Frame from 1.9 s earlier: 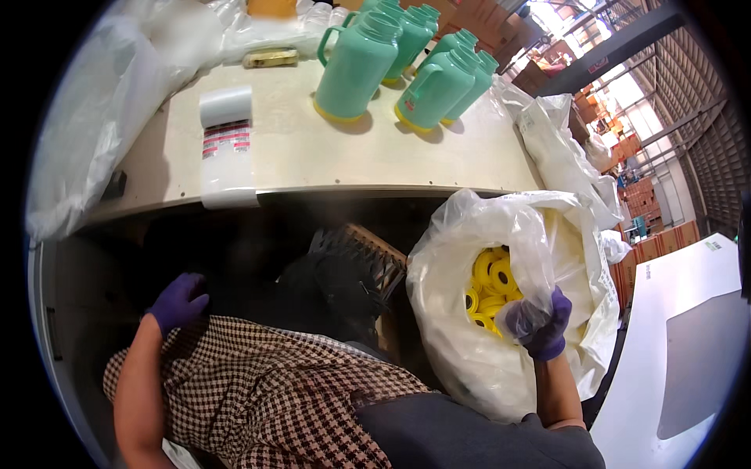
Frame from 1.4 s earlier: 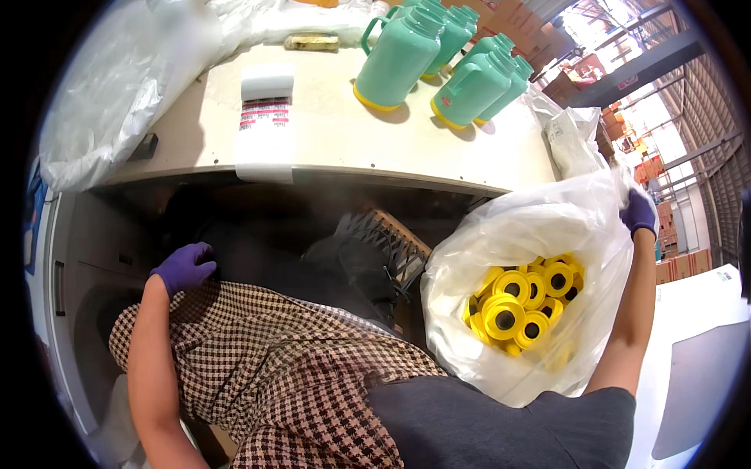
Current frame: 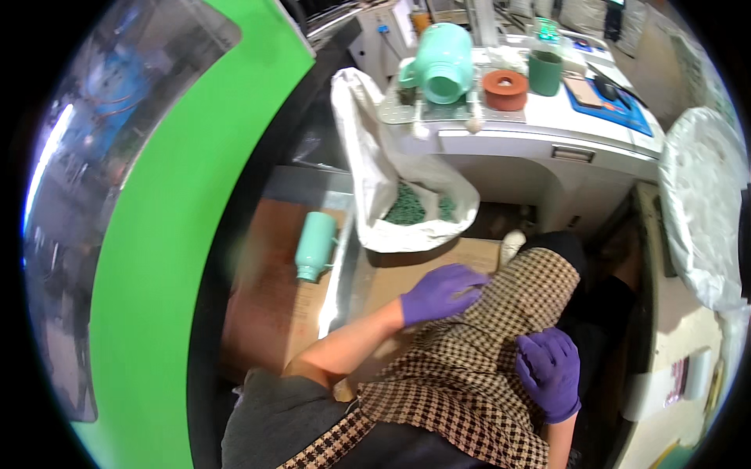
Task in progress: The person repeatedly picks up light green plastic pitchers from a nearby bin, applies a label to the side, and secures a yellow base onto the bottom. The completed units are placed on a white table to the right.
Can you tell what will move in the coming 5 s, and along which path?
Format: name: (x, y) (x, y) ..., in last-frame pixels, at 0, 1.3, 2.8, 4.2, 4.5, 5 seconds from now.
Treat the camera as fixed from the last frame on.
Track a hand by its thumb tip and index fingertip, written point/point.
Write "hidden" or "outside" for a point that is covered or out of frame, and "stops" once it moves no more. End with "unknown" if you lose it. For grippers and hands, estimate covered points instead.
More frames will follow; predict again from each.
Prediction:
light green plastic pitcher: (315, 245) (312, 255) (437, 300) (448, 293) (450, 301) (461, 303)
small translucent white ring: hidden hidden hidden hidden (724, 226) (507, 307)
left hand: (476, 300)/(485, 283) (319, 264)/(304, 253) (503, 356)/(541, 343) (450, 321)/(434, 308) (451, 325)/(435, 312) (480, 324)/(479, 252)
right hand: (526, 360)/(528, 342) (539, 375)/(542, 359) (506, 358)/(513, 341) (705, 240)/(706, 222) (716, 229)/(721, 221) (512, 336)/(516, 321)

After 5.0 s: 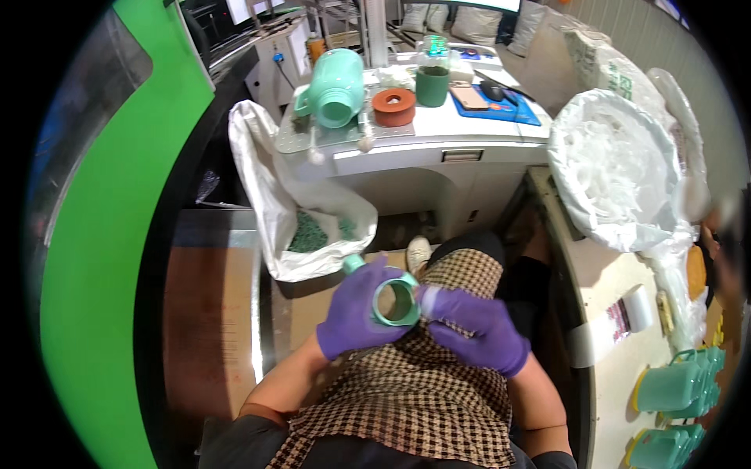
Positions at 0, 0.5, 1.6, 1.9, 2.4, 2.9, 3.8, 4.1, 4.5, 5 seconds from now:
light green plastic pitcher: (387, 295) (367, 287) (457, 298) (462, 300) (459, 294) (254, 240) (330, 84) (339, 84) stops
light green plastic pitcher: (336, 87) (336, 87) (336, 87) (336, 87) (336, 87) (344, 82) (491, 363) (502, 364) (506, 353) (425, 273)
small red and white label: hidden hidden (618, 331) (545, 305) (477, 256) hidden hidden hidden hidden hidden
left hand: (406, 323)/(389, 257) (411, 333)/(420, 272) (416, 385)/(445, 410) (422, 386)/(446, 406) (421, 380)/(451, 401) (222, 307)/(208, 295) (353, 124)/(343, 97) (397, 134)/(374, 83) (433, 310)/(466, 253) (395, 185)/(405, 184)
right hand: (440, 325)/(439, 310) (412, 331)/(404, 321) (615, 337)/(617, 340) (562, 305)/(560, 307) (502, 255)/(517, 248) (360, 135)/(349, 124) (533, 387)/(546, 370) (515, 391)/(533, 370) (500, 413)/(514, 376) outside

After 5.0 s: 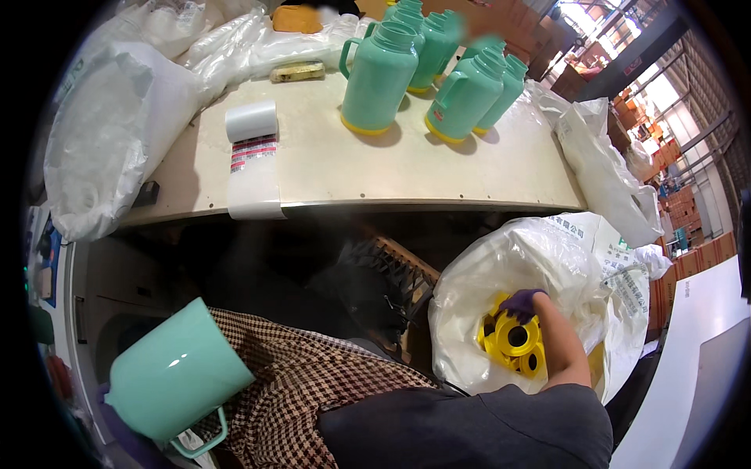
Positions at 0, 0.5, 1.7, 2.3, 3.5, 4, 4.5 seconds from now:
light green plastic pitcher: (178, 373) (199, 367) (179, 363) (151, 355) (435, 137) (433, 117) (432, 97)
yellow round base: hidden (526, 333) (343, 102) (177, 261) (403, 191) hidden hidden
yellow round base: hidden hidden (321, 148) (304, 153) stops
left hand: (106, 395)/(106, 378) (132, 406)/(135, 388) (159, 417)/(151, 404) (149, 407)/(152, 389) (199, 355)/(183, 328) (171, 388)/(156, 375) (157, 385)/(147, 378)
right hand: (502, 318)/(513, 316) (505, 309)/(507, 292) (358, 110)/(342, 100) (203, 284)/(183, 229) (418, 172)/(479, 148) (419, 122)/(443, 118) (371, 153)/(381, 130)

